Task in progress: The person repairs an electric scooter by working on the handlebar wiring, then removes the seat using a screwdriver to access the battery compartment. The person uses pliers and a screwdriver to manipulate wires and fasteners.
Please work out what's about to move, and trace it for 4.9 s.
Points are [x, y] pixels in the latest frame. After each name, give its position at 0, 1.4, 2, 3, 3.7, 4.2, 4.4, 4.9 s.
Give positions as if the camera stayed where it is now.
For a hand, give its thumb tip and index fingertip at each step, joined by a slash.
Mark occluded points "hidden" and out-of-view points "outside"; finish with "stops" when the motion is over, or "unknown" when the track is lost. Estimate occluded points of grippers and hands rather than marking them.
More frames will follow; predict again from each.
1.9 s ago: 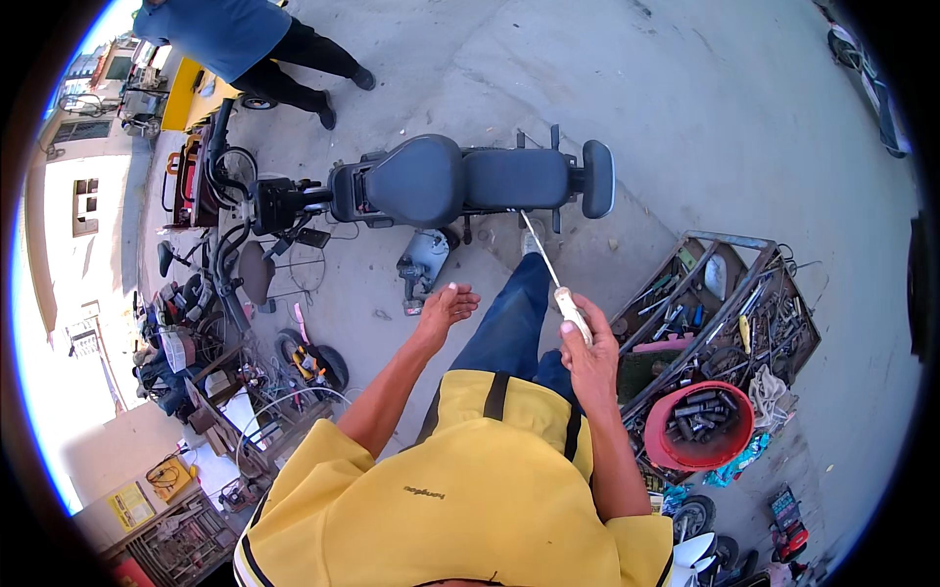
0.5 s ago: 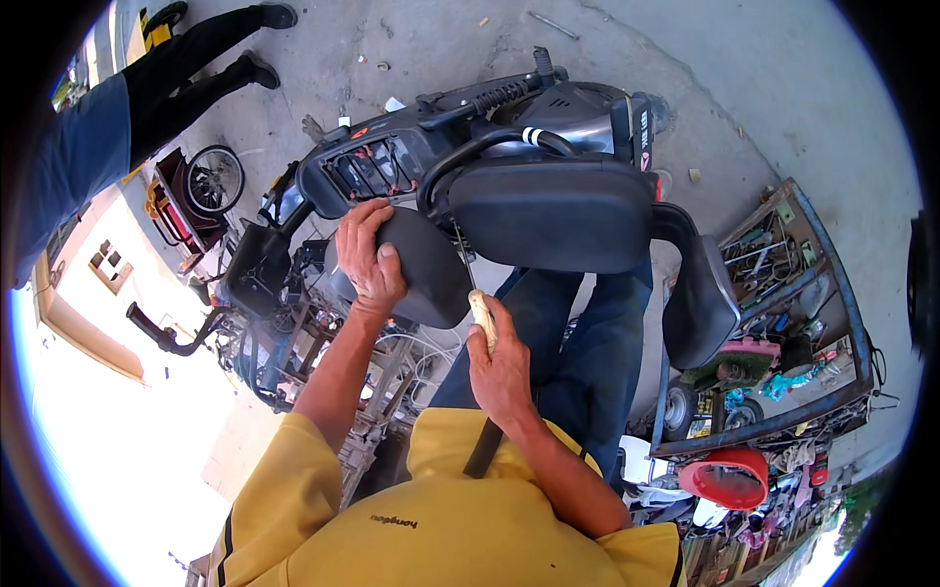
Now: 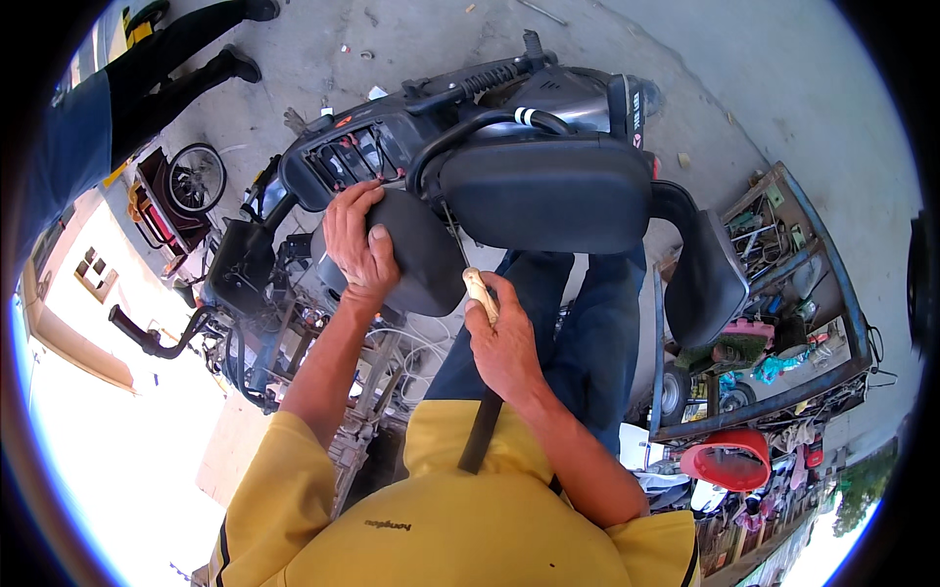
right hand: [471, 304]/[479, 274] [479, 288]/[487, 275] [472, 294]/[486, 269] [479, 310]/[491, 299] [477, 318]/[480, 294] [480, 311]/[477, 294] [489, 315]/[486, 292] [480, 320]/[474, 285]

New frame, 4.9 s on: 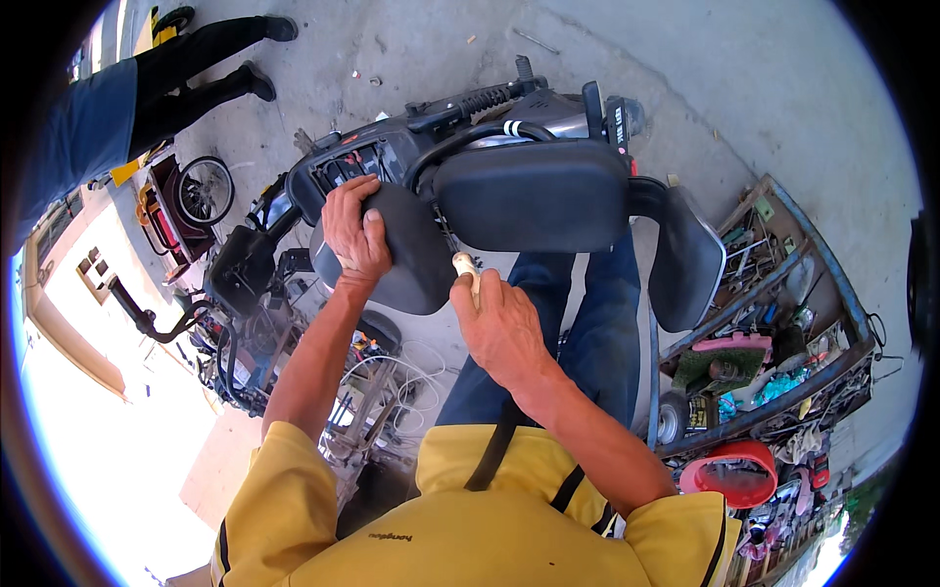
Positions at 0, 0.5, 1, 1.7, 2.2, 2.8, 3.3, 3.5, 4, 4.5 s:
cream-handled screwdriver: [461, 260] [461, 264] [464, 263] [464, 266] [462, 263] [588, 217] [597, 196] [655, 186] [568, 313] [530, 309]
black oblong seat cushion: [532, 197] [532, 197] [532, 197] [532, 197] [532, 197] [532, 197] [530, 197] [535, 196] [532, 198] [514, 203]
left hand: [376, 209]/[375, 184] [376, 208]/[375, 183] [369, 209]/[365, 186] [476, 270]/[473, 261] [449, 231]/[444, 223] [438, 229]/[441, 231] [455, 259]/[462, 251] [461, 260]/[469, 254] [512, 287]/[519, 288] [497, 302]/[503, 301]
right hand: [466, 315]/[461, 278] [467, 315]/[463, 285] [475, 307]/[473, 288] [481, 318]/[465, 300] [475, 318]/[464, 299] [595, 279]/[605, 246] [583, 187]/[603, 183] [621, 180]/[639, 177] [547, 330]/[562, 309] [476, 174]/[463, 156]

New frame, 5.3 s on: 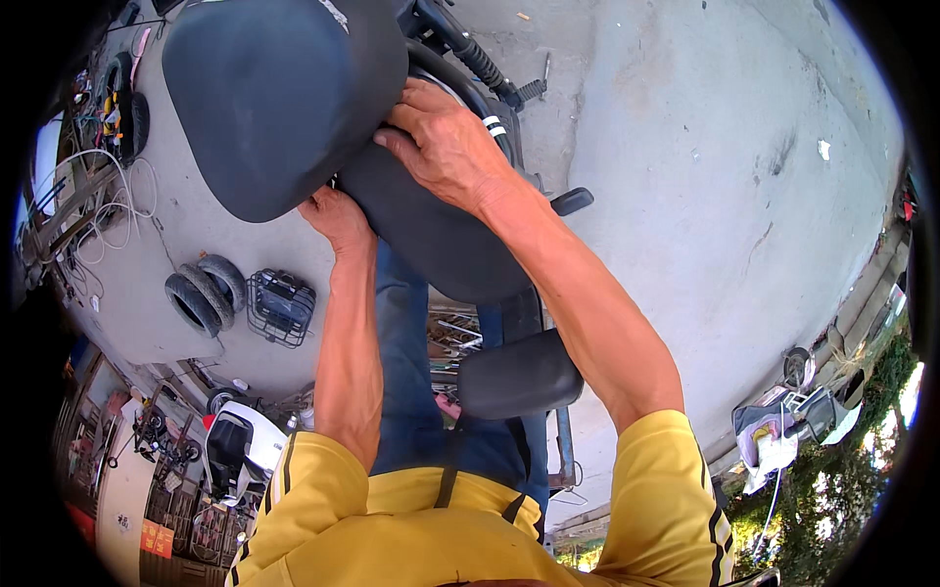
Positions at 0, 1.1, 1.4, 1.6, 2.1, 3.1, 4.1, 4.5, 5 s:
cream-handled screwdriver: hidden [292, 257] [279, 259] [290, 239] [322, 235] [322, 197] [385, 317] [455, 321] [452, 304]
black oblong seat cushion: [438, 223] [373, 304] [361, 259] [362, 250] [373, 205] [355, 158] stops
left hand: [319, 166]/[322, 156] [295, 279]/[315, 273] [292, 276]/[293, 279] [293, 261]/[291, 267] [295, 211]/[322, 204] [307, 178]/[311, 173] [365, 292]/[367, 287] [413, 356]/[415, 354] [411, 374]/[420, 371]
right hand: [394, 145]/[388, 120] [391, 331]/[397, 269] [458, 257]/[458, 197] [463, 235]/[456, 179] [473, 277]/[476, 219] [471, 289]/[485, 225] [390, 359]/[398, 310] [478, 358]/[466, 328] [479, 336]/[473, 309]

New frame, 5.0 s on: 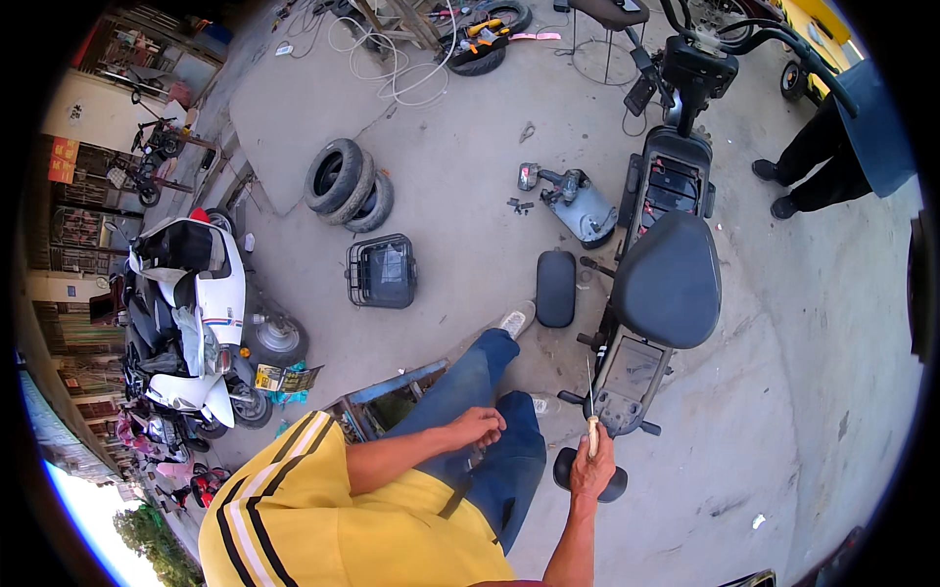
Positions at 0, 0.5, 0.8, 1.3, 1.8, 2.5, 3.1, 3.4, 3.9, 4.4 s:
cream-handled screwdriver: [593, 415] [618, 434] [634, 435] [626, 436] [648, 441] [649, 444] [682, 426] [694, 397] [701, 358] [709, 363]
left hand: [497, 425]/[501, 429] [496, 394]/[501, 399] [554, 366]/[555, 367] [610, 361]/[626, 331] [617, 357]/[631, 331] [622, 358]/[633, 331] [626, 354]/[632, 334] [626, 359]/[634, 338] [613, 361]/[610, 343] [611, 371]/[616, 345]
right hand: [587, 440]/[601, 426] [606, 450]/[621, 444] [614, 451]/[636, 444] [607, 452]/[627, 441] [639, 451]/[650, 443] [644, 461]/[653, 449] [681, 440]/[688, 433] [696, 409]/[699, 406] [710, 361]/[712, 359] [717, 365]/[723, 367]

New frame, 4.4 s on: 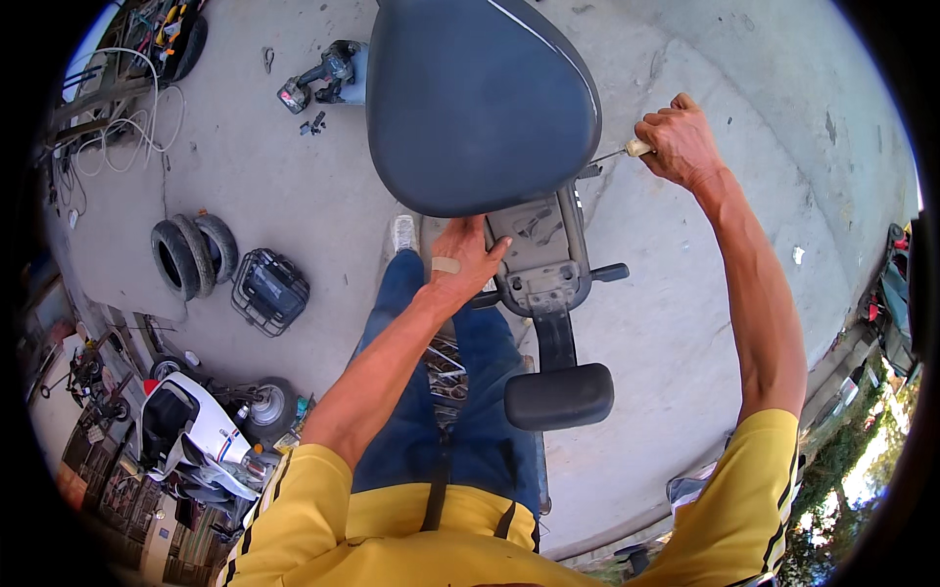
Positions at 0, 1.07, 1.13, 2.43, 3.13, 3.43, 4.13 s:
cream-handled screwdriver: [632, 148] [638, 268] [638, 282] [626, 358] [611, 348] [603, 351] [602, 355]
gray plastic cover panel: [530, 230] [505, 227] [497, 231] hidden hidden hidden hidden
left hand: [504, 240]/[485, 206] [446, 193]/[445, 184] [432, 195]/[435, 187] [407, 226]/[407, 223] [499, 250]/[538, 228] [499, 240]/[529, 225] [511, 219]/[521, 182]
right hand: [647, 144]/[656, 145] [633, 269]/[639, 288] [627, 293]/[627, 308] [614, 373]/[631, 364] [603, 365]/[618, 357] stops

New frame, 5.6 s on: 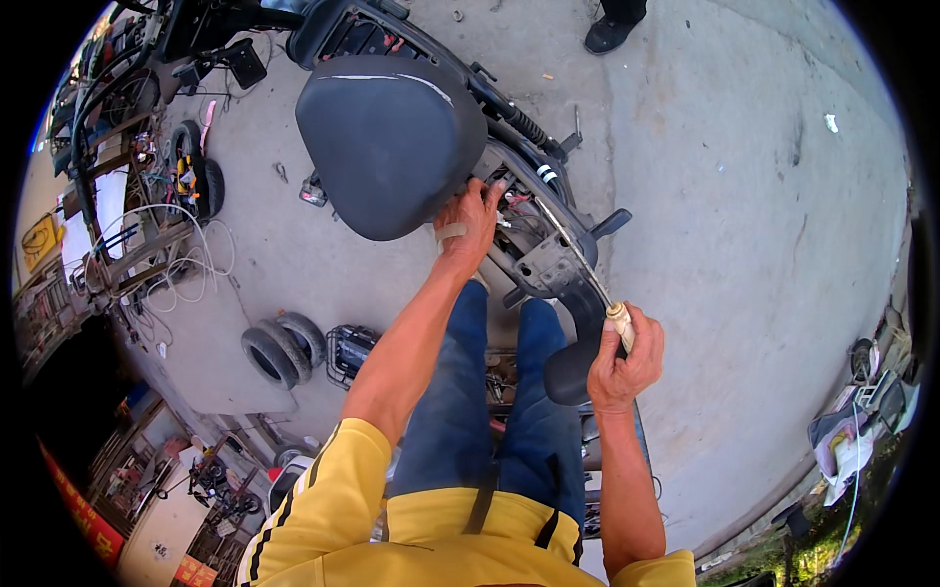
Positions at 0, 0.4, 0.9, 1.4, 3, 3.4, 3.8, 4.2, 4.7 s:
cream-handled screwdriver: [611, 305] [612, 306] [619, 304] [556, 249] [503, 286] [500, 283] [497, 284] [497, 284] [463, 249]
left hand: [501, 191]/[482, 193] [509, 193]/[493, 186] [492, 221]/[483, 201] [492, 217]/[491, 194] [427, 187]/[431, 182] [429, 189]/[437, 185] [424, 187]/[434, 186] [428, 190]/[435, 187] [419, 161]/[433, 160]
right hand: [614, 319]/[628, 306] [616, 318]/[630, 306] [619, 317]/[634, 305] [547, 269]/[561, 265] [500, 326]/[521, 288] [499, 321]/[515, 289] [498, 321]/[510, 291] [499, 318]/[513, 288] [450, 305]/[468, 256]

